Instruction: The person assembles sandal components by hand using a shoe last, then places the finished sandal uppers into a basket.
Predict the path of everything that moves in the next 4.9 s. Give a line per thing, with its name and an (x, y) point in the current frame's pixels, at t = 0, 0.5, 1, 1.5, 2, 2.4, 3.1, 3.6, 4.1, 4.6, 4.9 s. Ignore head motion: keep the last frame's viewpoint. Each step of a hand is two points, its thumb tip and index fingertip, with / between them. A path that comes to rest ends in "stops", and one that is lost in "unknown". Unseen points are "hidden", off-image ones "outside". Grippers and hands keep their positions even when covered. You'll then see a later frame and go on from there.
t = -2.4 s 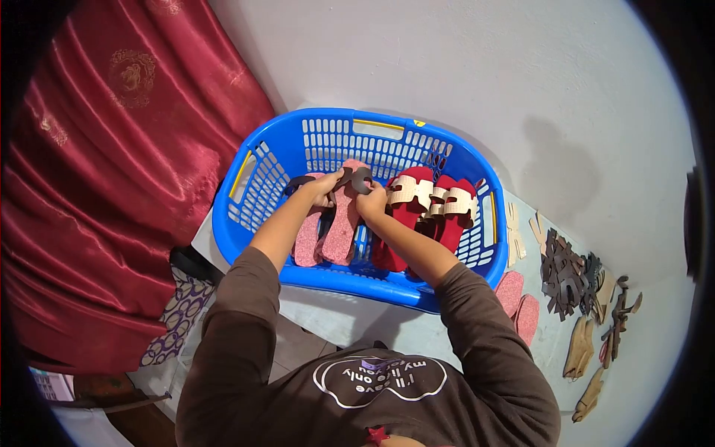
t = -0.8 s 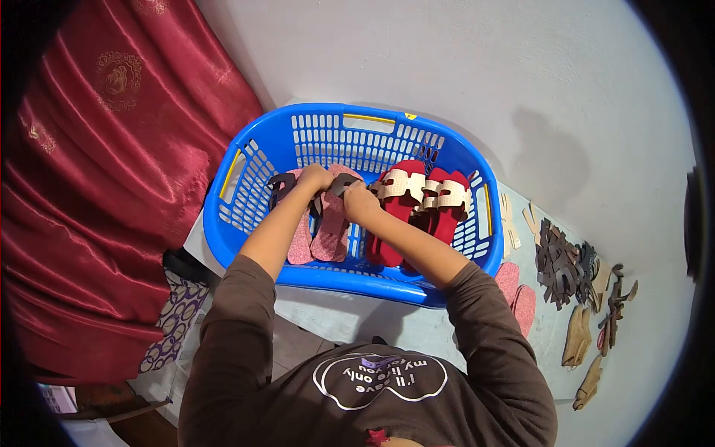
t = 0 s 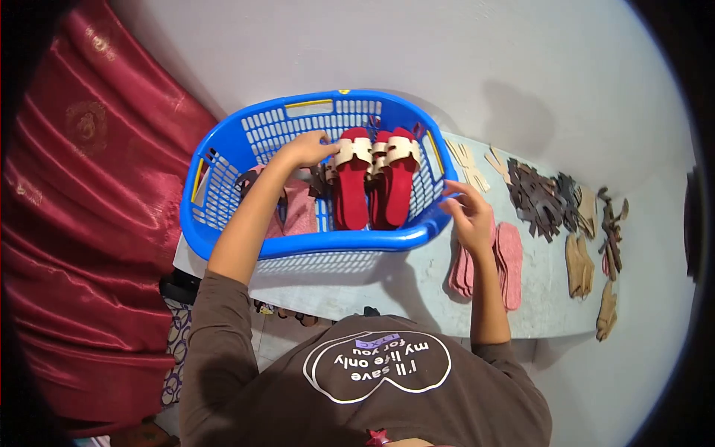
pink speckled insole: (468, 259) (468, 259) (482, 244) (480, 241) (533, 265) (552, 278) (547, 278) (549, 279) (544, 293) hidden hidden
wooden shoe last: (574, 265) (574, 265) (574, 265) (574, 265) (574, 265) (574, 265) (574, 266) (560, 277) (555, 277) stops
left hand: (338, 149)/(327, 142) (497, 274)/(489, 263) (491, 276)/(486, 246) (490, 263)/(469, 243) (530, 292)/(520, 265) (547, 287)/(545, 280) (544, 291)/(541, 285) (544, 299)/(547, 288) (545, 298)/(546, 290) stops
right hand: (449, 202)/(448, 184) (499, 281)/(507, 271) (510, 314)/(519, 297) unknown

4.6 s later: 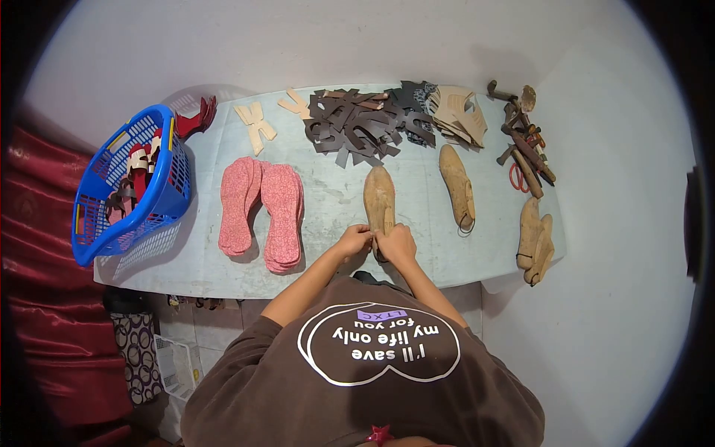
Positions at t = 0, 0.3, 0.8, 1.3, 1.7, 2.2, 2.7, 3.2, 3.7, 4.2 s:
pink speckled insole: hidden hidden hidden hidden hidden hidden hidden (402, 234) (395, 231) (384, 251)
black elastic band: hidden hidden (384, 254) (384, 254) (384, 254) (384, 254) (388, 249) (386, 249) (388, 233) (380, 238)
left hand: (374, 232)/(377, 232) (376, 235)/(377, 233) (384, 212)/(376, 189) (376, 209)/(361, 213) (388, 210)/(385, 218) (392, 227)/(387, 227) (388, 220)/(385, 225) (389, 205)/(392, 214) (377, 205)/(383, 216) (372, 225)/(373, 232)
right hand: (378, 232)/(396, 233) (378, 232)/(397, 232) (382, 234)/(400, 234) (377, 233)/(396, 232) (382, 214)/(384, 232) (402, 206)/(392, 223) (392, 244)/(394, 245) (395, 252)/(393, 258) (397, 239)/(394, 241) (391, 235)/(389, 237)

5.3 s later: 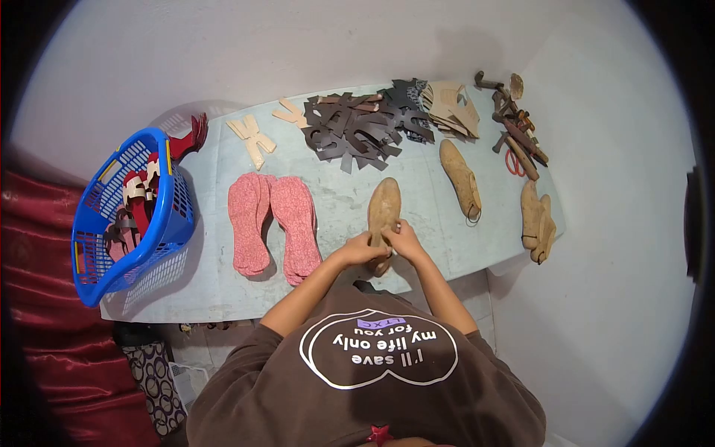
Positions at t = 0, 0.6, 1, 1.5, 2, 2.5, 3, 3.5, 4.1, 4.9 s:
wooden shoe last: (383, 223) (383, 223) (381, 224) (382, 226) (382, 226) (382, 226) (382, 226) (382, 226) (381, 225) (387, 241)
dark brown H-shaped strap: hidden (369, 139) (365, 135) (376, 141) (360, 208) (366, 239) (391, 206) (389, 200) (386, 199) (391, 216)
left hand: (388, 251)/(374, 237) (393, 240)/(391, 208) (393, 241)/(389, 207) (363, 206)/(362, 200) (347, 196)/(354, 192) (373, 235)/(375, 224) (373, 196)/(370, 192) (374, 188)/(363, 175) (382, 201)/(371, 185) (390, 215)/(381, 190)
right hand: (381, 232)/(391, 222) (368, 146)/(388, 137) (369, 134)/(384, 125) (384, 131)/(385, 137) (388, 236)/(389, 233) (402, 223)/(428, 201) (415, 196)/(416, 194) (406, 191)/(414, 187) (386, 194)/(400, 191) (394, 213)/(406, 190)

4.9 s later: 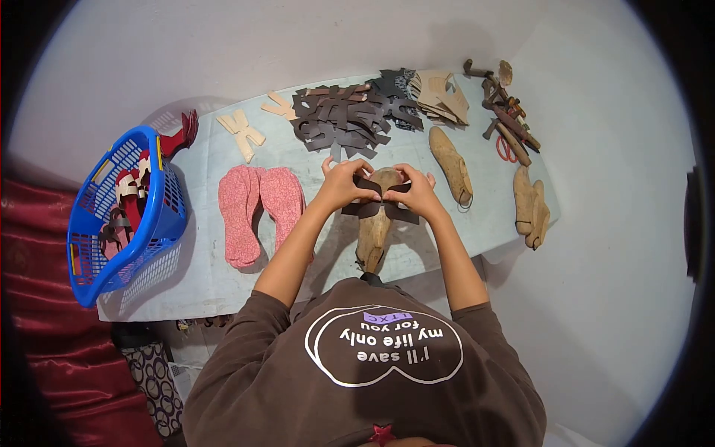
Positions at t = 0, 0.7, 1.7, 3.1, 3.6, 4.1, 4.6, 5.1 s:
pink speckled insole: hidden hidden hidden (399, 203) (389, 181) (388, 184) (370, 179) (374, 181)
wooden shoe last: (375, 226) (376, 242) (379, 235) (372, 239) (372, 229) (369, 231) (373, 230) (376, 230)
dark brown H-shaped strap: (380, 201) (381, 220) (390, 219) (384, 226) (378, 208) stops
left hand: (378, 200)/(369, 175) (366, 194)/(365, 182) (381, 215)/(380, 198) (377, 224)/(386, 205) (372, 204)/(376, 192) (372, 208)/(375, 193) (375, 212)/(378, 178) (360, 205)/(355, 178)
right hand: (382, 198)/(394, 175) (389, 219)/(397, 197) (408, 201)/(419, 186) (398, 201)/(397, 201) (403, 215)/(398, 214) (386, 205)/(380, 202) (378, 200)/(377, 179) (385, 201)/(382, 193)

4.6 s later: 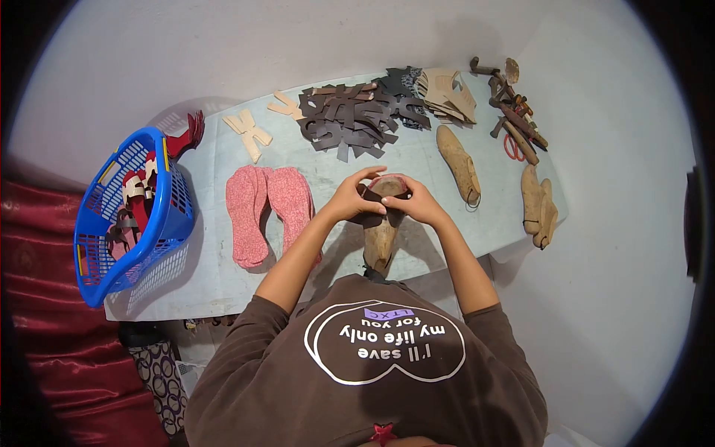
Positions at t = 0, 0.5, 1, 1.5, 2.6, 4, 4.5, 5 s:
wooden shoe last: (381, 230) (384, 230) (386, 231) (385, 231) (377, 234) (369, 228) (361, 207) (357, 194)
dark brown H-shaped strap: (382, 208) (383, 208) (385, 208) (384, 207) (376, 210) (369, 208) (333, 181) (319, 178)
black elastic band: hidden hidden hidden hidden hidden hidden (396, 226) (397, 198)
left hand: (383, 212)/(386, 178) (368, 205)/(363, 177) (354, 209)/(354, 203) (368, 208)/(372, 200) (381, 225)/(380, 176) (366, 217)/(371, 193) (328, 185)/(338, 181) (315, 180)/(332, 175)
right hand: (386, 200)/(385, 179) (393, 201)/(390, 193) (400, 203)/(396, 194) (396, 203)/(394, 195) (379, 208)/(374, 185) (381, 210)/(394, 192) (399, 217)/(393, 213) (408, 191)/(406, 198)

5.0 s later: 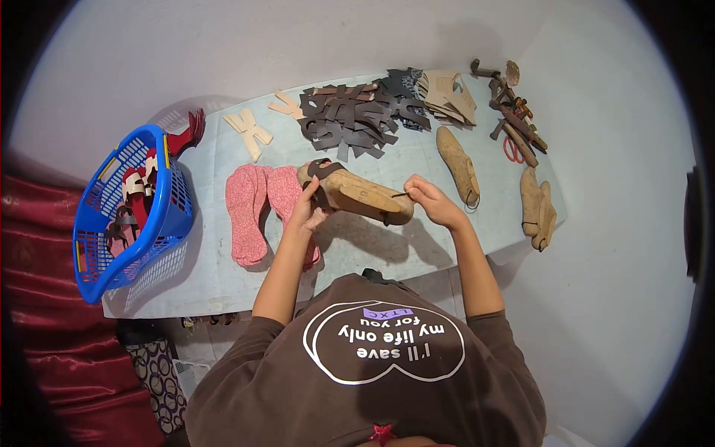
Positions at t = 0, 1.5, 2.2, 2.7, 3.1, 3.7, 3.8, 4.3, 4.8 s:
pink speckled insole: hidden (330, 187) (336, 196) (352, 223) (302, 259) (239, 266) (229, 257) (130, 255) (84, 236)
wooden shoe last: (356, 193) (388, 191) (417, 180) (413, 174) (422, 182) stops
dark brown H-shaped strap: (318, 177) (314, 178) (304, 189) (323, 209) (287, 246) (223, 249) (217, 241) (119, 241) (69, 220)
left hand: (315, 178)/(332, 174) (304, 178)/(314, 179) (298, 192)/(305, 190) (319, 216)/(321, 212) (288, 255)/(282, 237) (223, 263)/(215, 239) (213, 261)/(203, 236) (126, 266)/(118, 252) (75, 243)/(72, 235)
right hand: (408, 191)/(405, 198) (419, 216)/(417, 185) (427, 205)/(440, 190) (415, 196)/(423, 178) (298, 235)/(292, 216) (230, 246)/(228, 232) (223, 234)/(221, 221) (118, 234)/(117, 222) (71, 214)/(73, 208)

